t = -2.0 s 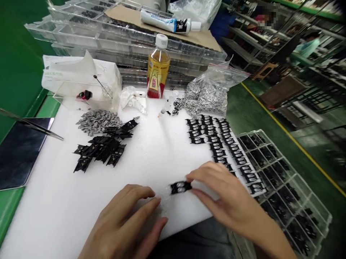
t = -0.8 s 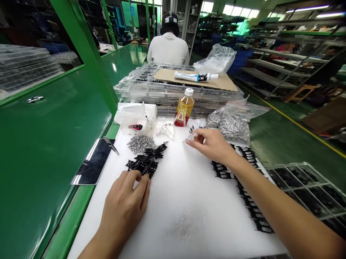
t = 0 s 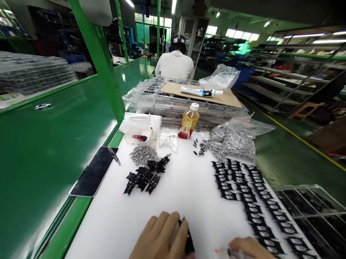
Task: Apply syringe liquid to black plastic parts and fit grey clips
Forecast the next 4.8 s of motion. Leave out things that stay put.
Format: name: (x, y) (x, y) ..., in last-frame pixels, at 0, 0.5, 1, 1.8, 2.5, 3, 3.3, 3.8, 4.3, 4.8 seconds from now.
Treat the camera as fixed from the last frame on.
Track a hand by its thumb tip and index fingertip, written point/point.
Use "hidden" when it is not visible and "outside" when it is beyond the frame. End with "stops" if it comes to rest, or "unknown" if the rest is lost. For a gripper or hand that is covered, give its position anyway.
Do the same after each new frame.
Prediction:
black plastic part: (188, 239) (191, 247) (194, 255) (195, 256) (195, 255) (195, 256) (196, 256) stops
clear syringe with orange needle: hidden hidden (238, 257) (234, 258) outside outside outside outside outside outside

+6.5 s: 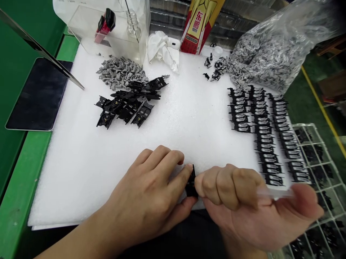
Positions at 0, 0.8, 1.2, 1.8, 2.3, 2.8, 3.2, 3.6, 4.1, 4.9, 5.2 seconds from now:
clear syringe with orange needle: (244, 190) (246, 195) (246, 195) (247, 199) (249, 199) (250, 201) (250, 201) (250, 202) (302, 145) (205, 65) (205, 65)
left hand: (193, 195)/(193, 170) (192, 196)/(192, 170) (193, 196)/(193, 171) (193, 195)/(192, 171) (192, 195)/(192, 170) (196, 197)/(192, 171) (195, 198)/(191, 171) (195, 198)/(191, 171) (190, 197)/(192, 172) (183, 178)/(175, 175) (181, 175)/(175, 176)
right hand: (318, 184)/(257, 209) (321, 194)/(258, 212) (322, 191)/(259, 212) (336, 201)/(261, 218) (343, 211)/(259, 221) outside/(261, 222) unknown

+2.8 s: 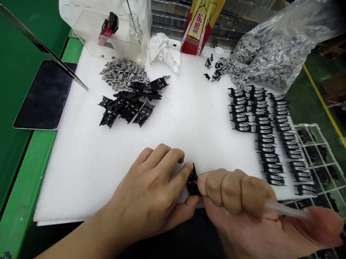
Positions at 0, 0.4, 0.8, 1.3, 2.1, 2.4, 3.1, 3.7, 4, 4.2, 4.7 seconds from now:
clear syringe with orange needle: (251, 199) (251, 200) (251, 200) (300, 144) (206, 66) stops
small grey clip: hidden hidden hidden hidden hidden hidden hidden (207, 173) (210, 171) (209, 170) (193, 181)
left hand: (197, 195)/(193, 169) (196, 196)/(191, 170) (196, 196)/(192, 169) (191, 195)/(192, 170) (184, 177)/(176, 174) (182, 174)/(176, 174) (185, 174)/(177, 174) (191, 199)/(187, 176) (190, 192)/(191, 170) stops

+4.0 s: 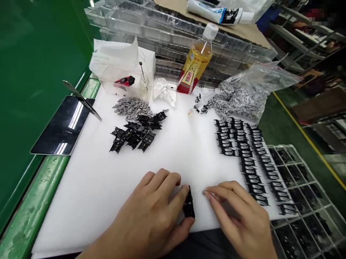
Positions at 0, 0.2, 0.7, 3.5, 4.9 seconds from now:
small grey clip: (204, 193) (204, 192) (191, 203) hidden hidden
right hand: (211, 197)/(206, 193) (210, 194)/(207, 194) (200, 207)/(194, 210) (222, 125)/(221, 129) (198, 209)/(187, 212)

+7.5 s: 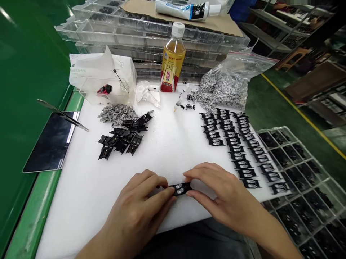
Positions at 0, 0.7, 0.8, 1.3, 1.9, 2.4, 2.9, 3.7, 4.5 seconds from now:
black plastic part: (180, 189) (179, 190) (179, 190) (178, 190) (179, 189) (182, 186) (181, 188) (217, 148) (220, 151)
small grey clip: (180, 191) (180, 193) (180, 193) (181, 194) (180, 193) (179, 189) (180, 191) (217, 149) hidden
small grey clip: (178, 186) (178, 188) (178, 188) (179, 188) (179, 187) (179, 185) (179, 186) (216, 146) hidden
left hand: (171, 196)/(179, 193) (172, 199)/(182, 194) (172, 199)/(182, 194) (173, 204)/(184, 198) (174, 204)/(182, 197) (166, 198)/(178, 190) (166, 200)/(178, 195) (165, 194)/(173, 194) (44, 178)/(51, 195)
right hand: (191, 192)/(184, 180) (193, 194)/(181, 186) (193, 194)/(180, 186) (197, 199)/(184, 194) (195, 199)/(183, 193) (195, 191)/(187, 185) (193, 192)/(183, 182) (231, 152)/(225, 147) (184, 104)/(188, 106)

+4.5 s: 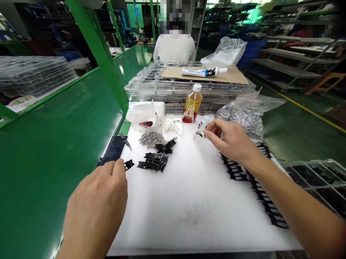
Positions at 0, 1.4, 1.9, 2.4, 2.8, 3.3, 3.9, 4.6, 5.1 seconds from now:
black plastic part: (128, 165) (194, 209) (201, 218) stops
clear syringe with orange needle: (201, 131) hidden (260, 221) (269, 217) (226, 200) (237, 217) (230, 215) (232, 217) (234, 220)
left hand: (120, 175)/(120, 188) (197, 221)/(194, 199) (199, 228)/(201, 207) (202, 231)/(203, 209) (204, 233)/(201, 210) (204, 230)/(200, 212) stops

